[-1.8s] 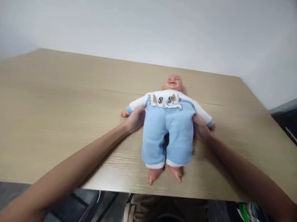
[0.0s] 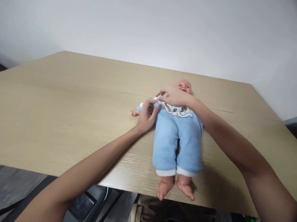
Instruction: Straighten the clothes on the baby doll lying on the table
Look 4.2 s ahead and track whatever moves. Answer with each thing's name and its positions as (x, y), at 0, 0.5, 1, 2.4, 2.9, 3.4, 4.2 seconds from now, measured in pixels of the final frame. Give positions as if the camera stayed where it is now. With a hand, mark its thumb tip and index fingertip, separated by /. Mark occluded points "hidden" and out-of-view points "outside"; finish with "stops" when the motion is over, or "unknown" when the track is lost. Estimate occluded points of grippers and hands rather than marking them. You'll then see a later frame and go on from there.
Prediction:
left hand: (159, 106)/(158, 105) (162, 110)/(162, 111) (154, 110)/(154, 108) unknown
right hand: (159, 100)/(158, 99) (158, 100)/(154, 96) (163, 102)/(158, 99) (175, 104)/(176, 102) (177, 103)/(177, 101) (177, 105)/(177, 99) (185, 107)/(191, 106)

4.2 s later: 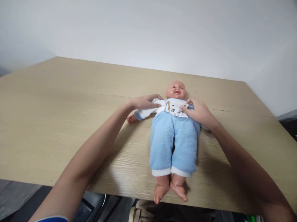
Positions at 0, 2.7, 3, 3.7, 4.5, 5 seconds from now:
left hand: (161, 107)/(162, 101) (185, 100)/(184, 98) (184, 103)/(186, 101) (184, 103)/(181, 96) (157, 115)/(155, 116) (158, 120)/(155, 116)

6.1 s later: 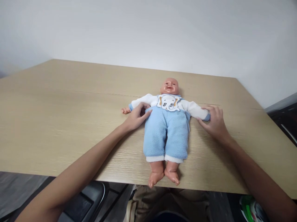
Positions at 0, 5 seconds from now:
right hand: (198, 117)/(201, 110) (184, 125)/(183, 125)

